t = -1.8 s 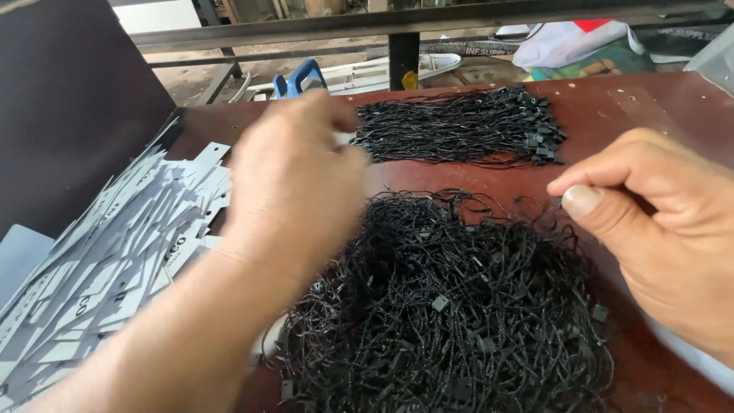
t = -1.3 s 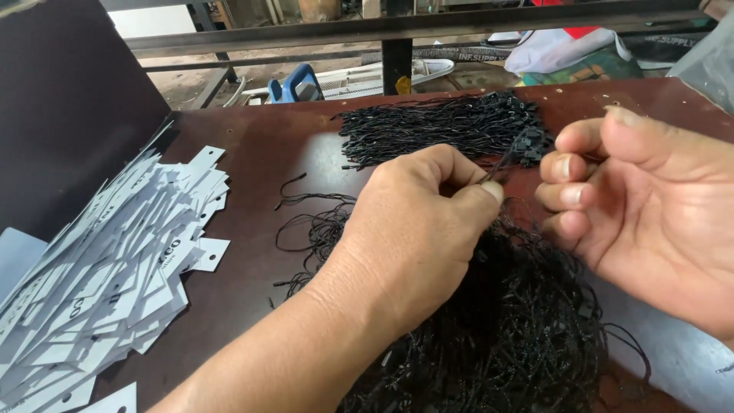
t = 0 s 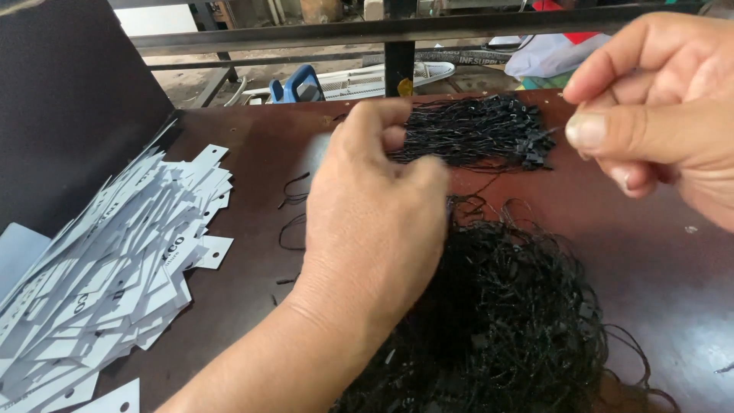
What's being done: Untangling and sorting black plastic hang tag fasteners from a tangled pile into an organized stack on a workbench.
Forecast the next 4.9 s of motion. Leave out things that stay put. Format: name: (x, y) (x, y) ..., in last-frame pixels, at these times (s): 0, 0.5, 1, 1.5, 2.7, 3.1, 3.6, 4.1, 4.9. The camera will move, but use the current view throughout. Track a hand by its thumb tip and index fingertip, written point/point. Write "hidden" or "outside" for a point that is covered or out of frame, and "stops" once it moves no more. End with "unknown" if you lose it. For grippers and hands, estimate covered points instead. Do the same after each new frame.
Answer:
black hang tag fastener: (510, 164) (506, 76) (452, 137) (450, 142) hidden hidden hidden hidden hidden
black hang tag fastener: hidden hidden hidden hidden (518, 188) (520, 168) (476, 192) (468, 200) (472, 222)
left hand: (418, 167)/(411, 118) (387, 116)/(382, 138) (356, 137)/(366, 147) (364, 143)/(365, 146) (465, 185)/(452, 170) (480, 182)/(476, 210) (465, 166)/(464, 199) (450, 171)/(469, 192) (462, 199)/(458, 219)
right hand: (571, 126)/(579, 94) (644, 34)/(634, 33) (543, 133)/(537, 130) (539, 138)/(531, 137) (531, 156)/(528, 155) (561, 150)/(543, 148) (483, 198)/(482, 188) (493, 211)/(460, 170) (475, 206)/(476, 228)

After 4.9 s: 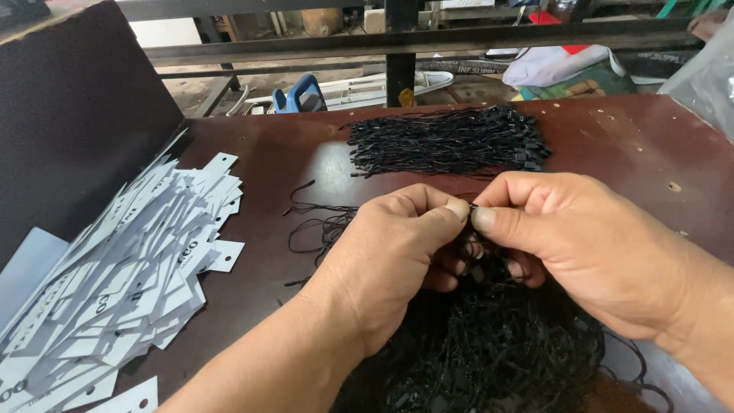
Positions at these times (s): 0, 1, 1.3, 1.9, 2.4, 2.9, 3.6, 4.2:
black hang tag fastener: (473, 227) (500, 192) (509, 181) (503, 149) (567, 167) (475, 137) (449, 155) hidden
left hand: (463, 205)/(459, 224) (421, 250)/(439, 241) (553, 184)/(512, 132) (385, 208)/(378, 237) (504, 181)/(438, 98) (365, 152)/(376, 172) (366, 154)/(366, 163) (371, 141)/(380, 144)
right hand: (475, 211)/(476, 233) (544, 166)/(542, 148) (523, 170)/(527, 157) (628, 81)/(623, 73) (593, 127)/(580, 112) (580, 122)/(580, 111) (530, 149)/(528, 150) (509, 195)/(496, 188)

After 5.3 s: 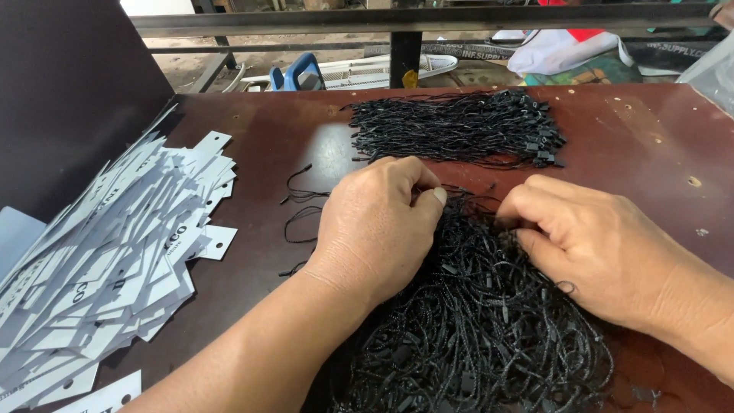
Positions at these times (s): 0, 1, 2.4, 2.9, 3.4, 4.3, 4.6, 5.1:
black hang tag fastener: (502, 227) (557, 206) (580, 107) (607, 98) (581, 47) (486, 114) (485, 113) (461, 137)
left hand: (432, 193)/(435, 204) (564, 150)/(536, 152) (508, 175)/(497, 204) (427, 218)/(434, 183) (434, 98)/(472, 126) (384, 126)/(381, 144) (376, 126)/(375, 135) (374, 129)/(383, 143)
right hand: (525, 233)/(511, 231) (559, 167)/(566, 151) unknown

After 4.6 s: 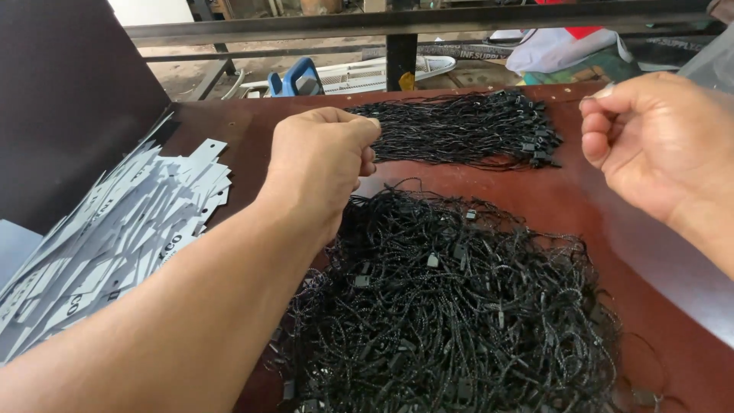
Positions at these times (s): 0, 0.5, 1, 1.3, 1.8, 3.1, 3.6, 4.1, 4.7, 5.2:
black hang tag fastener: (482, 115) (459, 139) (460, 142) (462, 143) hidden hidden hidden hidden hidden hidden
black hang tag fastener: hidden hidden hidden hidden (470, 215) (565, 50) (593, 43) (466, 120) (459, 129) (459, 130)
left hand: (372, 131)/(371, 140) (371, 134)/(381, 147) (364, 143)/(377, 150) (358, 144)/(372, 145) (361, 127)/(383, 105) (486, 117)/(498, 131) (610, 80)/(588, 71) (369, 127)/(373, 142) (361, 129)/(377, 141) (360, 132)/(373, 139)
right hand: (600, 106)/(609, 100) (541, 139)/(558, 138) (547, 144)/(556, 141) (567, 146)/(566, 133) (482, 207)/(463, 206) outside (617, 18)/(576, 24) (561, 122)/(555, 114) (562, 128)/(552, 124) (562, 127)/(554, 122)

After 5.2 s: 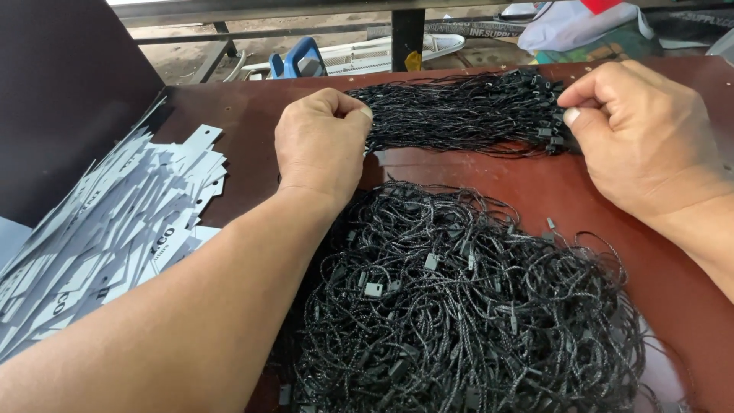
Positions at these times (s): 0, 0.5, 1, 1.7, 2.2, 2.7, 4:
black hang tag fastener: hidden hidden hidden hidden (649, 99) (625, 87) (472, 124)
left hand: (359, 117)/(372, 126) (354, 127)/(372, 133) (349, 137)/(374, 135) (406, 114)/(420, 92) (578, 203)/(589, 232) (487, 218)/(520, 202) (365, 129)/(371, 140)
right hand: (581, 111)/(572, 105) (579, 116)/(559, 114) (589, 113)/(555, 111) (582, 227)/(585, 233) outside outside (574, 111)/(572, 114)

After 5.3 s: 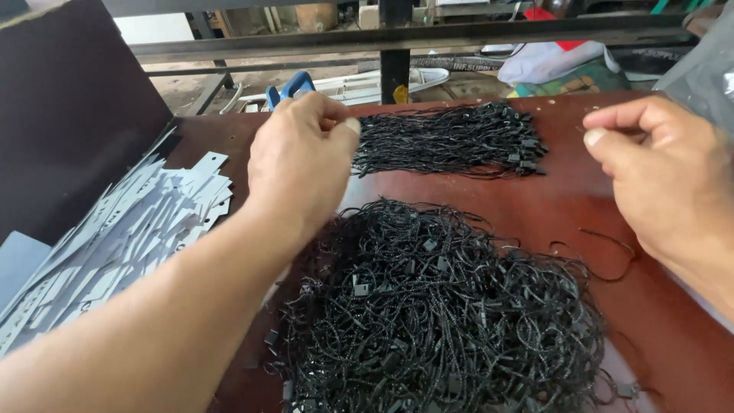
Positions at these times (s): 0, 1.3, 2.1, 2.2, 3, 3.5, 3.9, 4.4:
black hang tag fastener: hidden (583, 226) (543, 226) (525, 228) (587, 118) (477, 113) (443, 139) (444, 142)
left hand: (347, 123)/(350, 126) (381, 253)/(375, 234) (491, 226)/(472, 182) (557, 231)/(523, 152) (573, 155)/(555, 180) (367, 124)/(370, 144) (348, 142)/(358, 150) (345, 151)/(360, 154)
right hand: (594, 133)/(590, 123) (611, 214)/(597, 214) (547, 220)/(558, 218) (530, 222)/(558, 221) (614, 78)/(600, 71) (593, 89)/(597, 84) (533, 133)/(531, 134) (533, 130)/(528, 123)

